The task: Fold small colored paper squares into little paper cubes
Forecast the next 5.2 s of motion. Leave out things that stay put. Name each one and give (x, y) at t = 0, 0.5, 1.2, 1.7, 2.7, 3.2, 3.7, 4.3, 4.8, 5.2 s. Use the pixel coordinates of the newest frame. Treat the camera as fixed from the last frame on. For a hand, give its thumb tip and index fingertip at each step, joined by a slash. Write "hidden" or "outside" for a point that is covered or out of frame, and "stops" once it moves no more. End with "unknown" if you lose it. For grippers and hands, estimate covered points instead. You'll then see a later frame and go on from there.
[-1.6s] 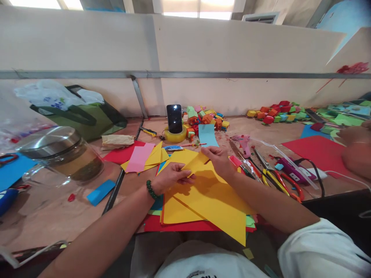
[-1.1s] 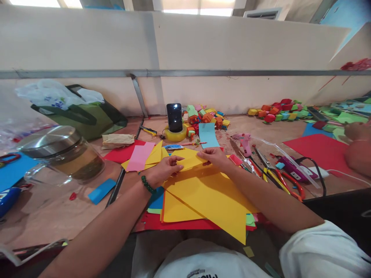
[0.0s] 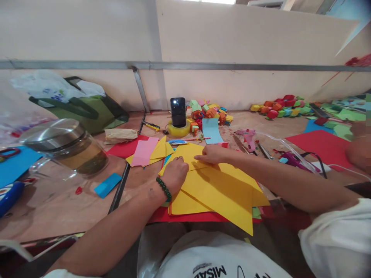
left hand: (185, 168)/(184, 172) (183, 169)/(186, 172) (187, 171)/(187, 173) (186, 176)/(191, 174) (185, 176)/(191, 172) (186, 177)/(192, 172) (187, 176)/(189, 176) (188, 175)/(188, 176) (188, 175)/(188, 172) (191, 165)/(187, 168)
right hand: (194, 159)/(207, 163) (191, 166)/(203, 164) (201, 163)/(210, 159) (191, 163)/(198, 162) (199, 162)/(206, 161) (199, 168)/(207, 167) (214, 163)/(220, 165) (193, 161)/(198, 162) (210, 160)/(215, 163) (203, 163)/(201, 154)

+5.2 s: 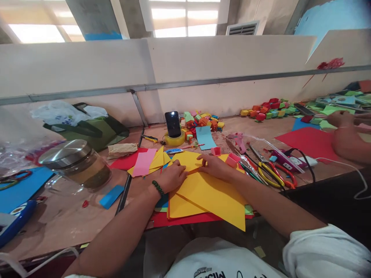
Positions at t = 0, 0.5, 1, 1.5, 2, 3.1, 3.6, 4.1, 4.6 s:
left hand: (187, 170)/(184, 174) (184, 169)/(186, 163) (187, 181)/(189, 182) (184, 190)/(181, 193) (190, 172)/(187, 168) (190, 167)/(190, 165) (191, 168)/(190, 168) (195, 167)/(191, 166) (190, 168)/(188, 165)
right hand: (199, 169)/(196, 161) (195, 172)/(196, 159) (196, 172)/(197, 156) (201, 176)/(195, 155) (197, 163)/(193, 166) (189, 173)/(193, 162) (192, 167)/(194, 165) (195, 163)/(195, 160) (194, 170)/(191, 158)

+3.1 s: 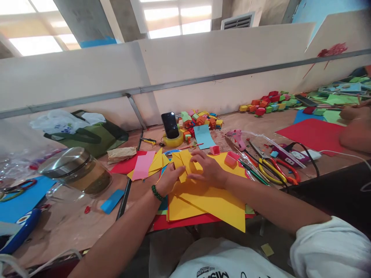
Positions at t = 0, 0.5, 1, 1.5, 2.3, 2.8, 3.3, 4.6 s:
small folded yellow paper: (184, 164) (184, 163) (187, 166) (187, 164) (196, 166) (189, 166) (191, 167) (186, 161)
left hand: (187, 168)/(188, 166) (189, 169)/(188, 169) (193, 168)/(189, 167) (188, 169)/(186, 166) (188, 174)/(192, 171) (184, 172)/(187, 167) (180, 183)/(180, 189) (190, 168)/(183, 154)
right hand: (188, 174)/(191, 163) (190, 168)/(192, 165) (193, 164)/(193, 160) (192, 171)/(188, 159) (200, 156)/(196, 156) (195, 175)/(190, 178) (206, 170)/(207, 176) (191, 168)/(191, 162)

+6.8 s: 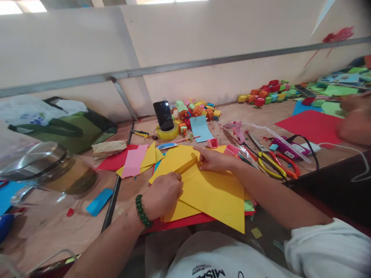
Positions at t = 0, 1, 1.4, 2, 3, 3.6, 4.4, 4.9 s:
small folded yellow paper: (185, 167) (181, 162) (182, 163) (182, 165) (184, 162) (190, 157) (186, 155) (187, 153)
left hand: (180, 188)/(178, 196) (178, 166)/(176, 161) (180, 164)/(180, 155) (186, 164)/(185, 160) (181, 158)/(180, 155) (182, 170)/(185, 158) (184, 161)/(184, 161) (184, 159)/(179, 155)
right hand: (200, 168)/(189, 150) (193, 162)/(189, 149) (193, 159)/(190, 158) (199, 158)/(190, 159) (200, 161)/(187, 162) (198, 158)/(188, 156) (192, 155)/(194, 161) (192, 152)/(195, 133)

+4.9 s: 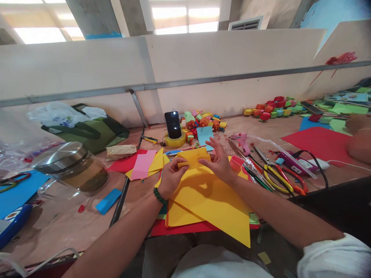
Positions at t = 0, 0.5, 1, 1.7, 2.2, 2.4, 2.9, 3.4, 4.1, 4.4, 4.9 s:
small folded yellow paper: (194, 160) (193, 159) (191, 159) (192, 161) (192, 162) (192, 162) (192, 165) (191, 164) (191, 162) (192, 164) (194, 172)
left hand: (191, 165)/(187, 161) (190, 164)/(188, 162) (189, 164)/(186, 163) (188, 164)/(186, 165) (189, 165)/(186, 165) (189, 165)/(187, 165) (190, 166)/(187, 166) (190, 167)/(186, 165) (185, 165)/(184, 166) (188, 165)/(185, 170) (193, 174)/(187, 174)
right hand: (199, 159)/(202, 141) (198, 163)/(196, 157) (197, 162)/(195, 161) (198, 164)/(195, 160) (198, 166)/(197, 162) (198, 167)/(197, 163) (199, 167)/(197, 163) (198, 167)/(197, 164) (205, 168)/(199, 165) (206, 169)/(197, 168) (200, 166)/(194, 161)

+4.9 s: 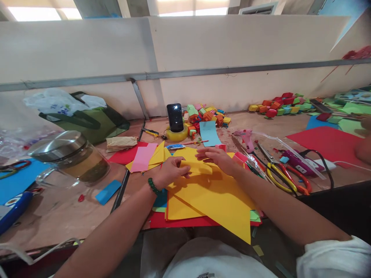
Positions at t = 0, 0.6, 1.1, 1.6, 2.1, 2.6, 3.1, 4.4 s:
small folded yellow paper: (196, 167) (197, 164) (197, 165) (198, 166) (197, 174) (197, 175) (198, 177) (190, 178)
left hand: (195, 169)/(188, 169) (199, 171)/(189, 171) (198, 168)/(193, 173) (196, 163)/(191, 171) (198, 170)/(190, 176) (200, 175)/(188, 178) (200, 179)/(194, 182) (203, 182)/(194, 185)
right hand: (203, 161)/(196, 156) (196, 174)/(196, 174) (196, 173)/(199, 176) (198, 176)/(204, 178) (199, 184)/(206, 183) (200, 186)/(206, 185) (199, 188)/(204, 187) (199, 172)/(210, 177)

